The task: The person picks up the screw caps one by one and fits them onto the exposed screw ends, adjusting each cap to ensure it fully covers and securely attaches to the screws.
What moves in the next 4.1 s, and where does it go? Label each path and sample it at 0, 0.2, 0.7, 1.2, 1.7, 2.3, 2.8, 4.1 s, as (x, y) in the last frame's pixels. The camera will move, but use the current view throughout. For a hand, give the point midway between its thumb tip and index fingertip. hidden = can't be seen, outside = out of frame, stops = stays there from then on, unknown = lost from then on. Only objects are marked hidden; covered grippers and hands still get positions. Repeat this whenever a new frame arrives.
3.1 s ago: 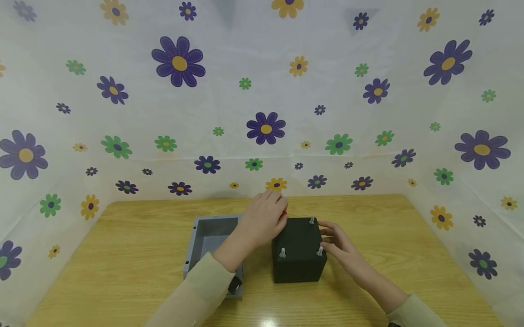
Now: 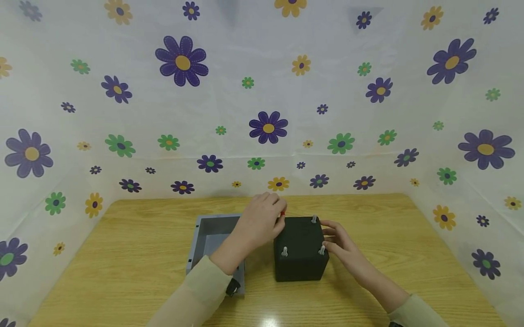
left hand: (273, 211) (273, 212) (273, 215) (272, 215) (271, 214) (264, 215) (258, 217) (243, 224)

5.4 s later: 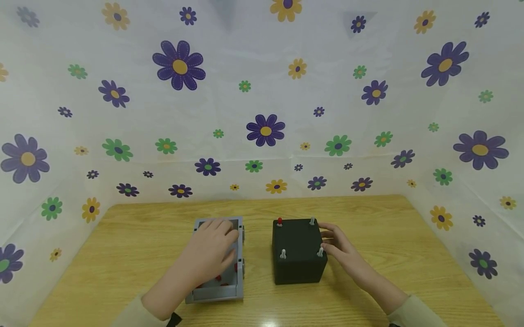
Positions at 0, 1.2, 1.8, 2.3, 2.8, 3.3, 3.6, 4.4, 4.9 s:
left hand: (229, 239) (221, 254) (216, 260) stops

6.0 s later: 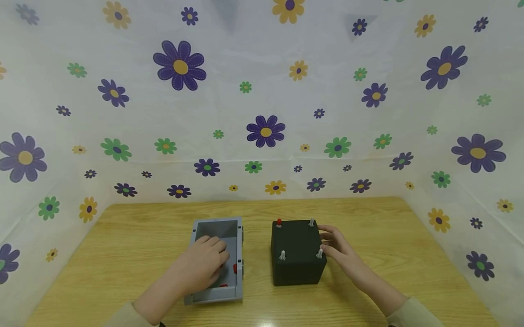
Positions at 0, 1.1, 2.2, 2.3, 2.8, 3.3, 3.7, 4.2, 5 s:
left hand: (218, 258) (221, 254) (233, 250) (234, 250) (240, 247) (243, 245) (250, 243) (256, 243) (265, 243)

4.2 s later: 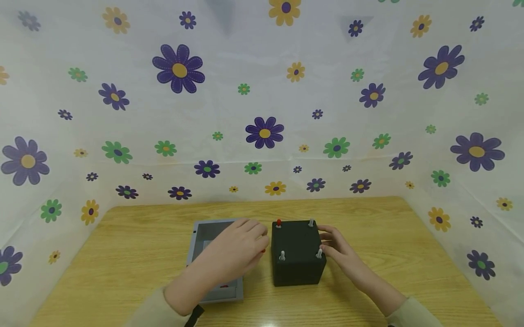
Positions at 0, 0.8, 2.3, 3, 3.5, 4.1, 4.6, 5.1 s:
small red screw cap: (264, 251) (273, 253) (288, 256) (290, 250) (286, 250) (283, 254) stops
left hand: (256, 244) (265, 244) (282, 245) (281, 245) (278, 245) stops

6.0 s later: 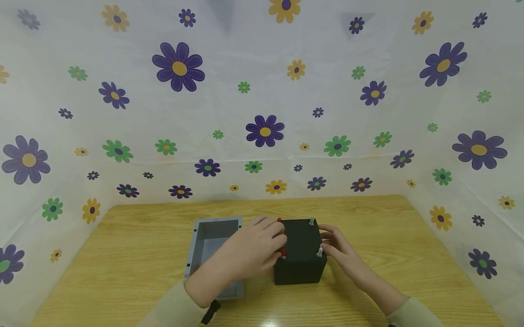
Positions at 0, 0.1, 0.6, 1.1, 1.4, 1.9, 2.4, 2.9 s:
left hand: (272, 243) (271, 243) (265, 243) (258, 242) (252, 243) (246, 243) (240, 244) (235, 248)

